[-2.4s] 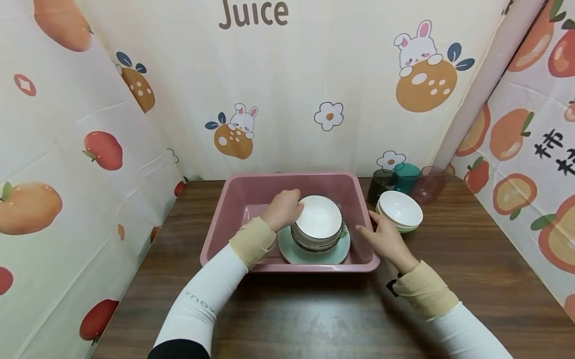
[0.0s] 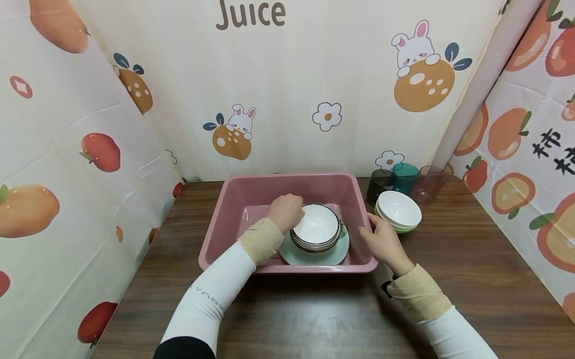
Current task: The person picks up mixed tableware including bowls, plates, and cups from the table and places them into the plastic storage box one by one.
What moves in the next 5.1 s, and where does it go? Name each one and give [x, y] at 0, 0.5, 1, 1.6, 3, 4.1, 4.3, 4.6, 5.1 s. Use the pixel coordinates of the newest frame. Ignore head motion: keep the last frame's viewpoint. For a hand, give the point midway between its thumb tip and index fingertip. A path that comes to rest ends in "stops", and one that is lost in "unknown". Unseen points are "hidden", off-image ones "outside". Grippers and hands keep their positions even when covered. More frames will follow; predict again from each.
left hand: [300, 211] [296, 202] [277, 181] [211, 188] [215, 235] stops
right hand: [362, 221] [363, 221] [363, 221] [362, 221] [363, 221] [423, 196] [424, 201] [420, 205] [421, 208]

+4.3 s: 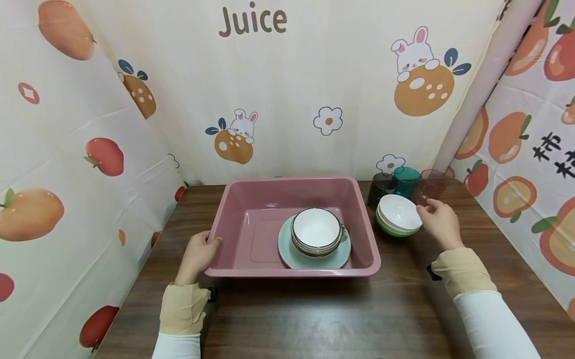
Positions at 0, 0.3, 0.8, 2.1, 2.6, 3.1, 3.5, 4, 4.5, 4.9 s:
plain white bowl: [400, 212] [399, 213] [399, 212] [406, 205] [399, 196] [380, 199] [363, 208] [350, 215] [342, 219] [335, 220]
left hand: [217, 241] [217, 241] [217, 240] [218, 240] [218, 241] [218, 240] [218, 238] [215, 233] [220, 217] [253, 206]
right hand: [425, 204] [421, 209] [422, 212] [432, 202] [424, 193] [404, 194] [385, 201] [371, 207] [363, 209] [356, 212]

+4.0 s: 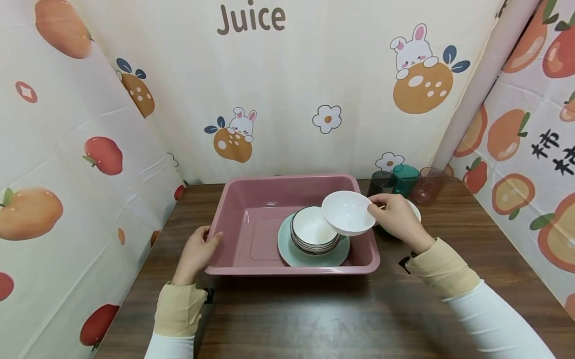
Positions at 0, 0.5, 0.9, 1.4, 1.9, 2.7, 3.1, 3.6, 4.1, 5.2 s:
plain white bowl: [349, 213] [340, 217] [334, 218] [322, 222] [321, 224] [322, 217] [317, 217] [317, 221] stops
left hand: [215, 232] [220, 215] [252, 205] [299, 211] [304, 213] [300, 206] [298, 206] [299, 210] stops
right hand: [370, 205] [362, 208] [355, 210] [343, 213] [341, 214] [357, 207] [363, 213] stops

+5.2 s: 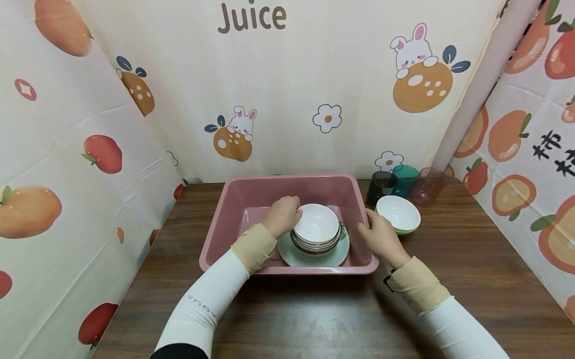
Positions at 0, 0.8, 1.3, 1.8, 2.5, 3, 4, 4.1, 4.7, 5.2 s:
left hand: [300, 211] [301, 208] [283, 190] [238, 189] [202, 216] [217, 230] stops
right hand: [362, 217] [363, 216] [363, 215] [363, 214] [362, 214] [363, 213] [363, 214] [362, 214] [368, 210] [400, 196]

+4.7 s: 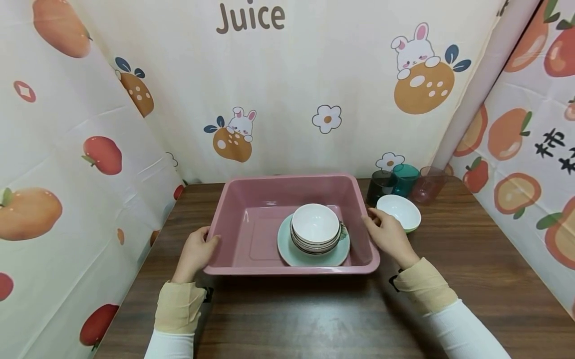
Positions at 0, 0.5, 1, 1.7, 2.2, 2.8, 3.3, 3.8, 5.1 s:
plain white bowl: [401, 211] [401, 211] [401, 211] [395, 214] [396, 214] [396, 214] [398, 212] [399, 203] [353, 211]
right hand: [369, 213] [401, 200] [417, 202] [420, 209] [419, 212] [421, 209] [424, 208] [426, 201] [376, 204]

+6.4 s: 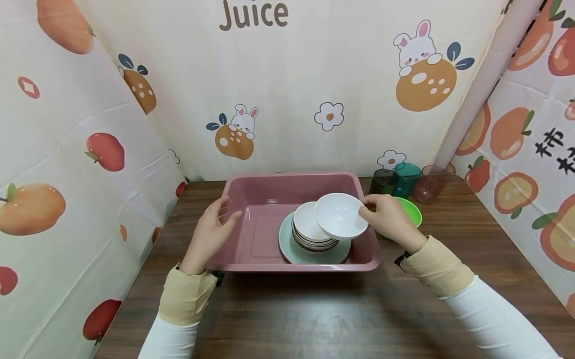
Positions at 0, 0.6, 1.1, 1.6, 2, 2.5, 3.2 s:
plain white bowl: [341, 216] [332, 217] [326, 220] [324, 222] [324, 219] [320, 218] [319, 219]
left hand: [234, 206] [285, 204] [307, 212] [304, 212] [304, 207] stops
right hand: [362, 209] [352, 211] [347, 212] [345, 214] [345, 207] [367, 210] [363, 218]

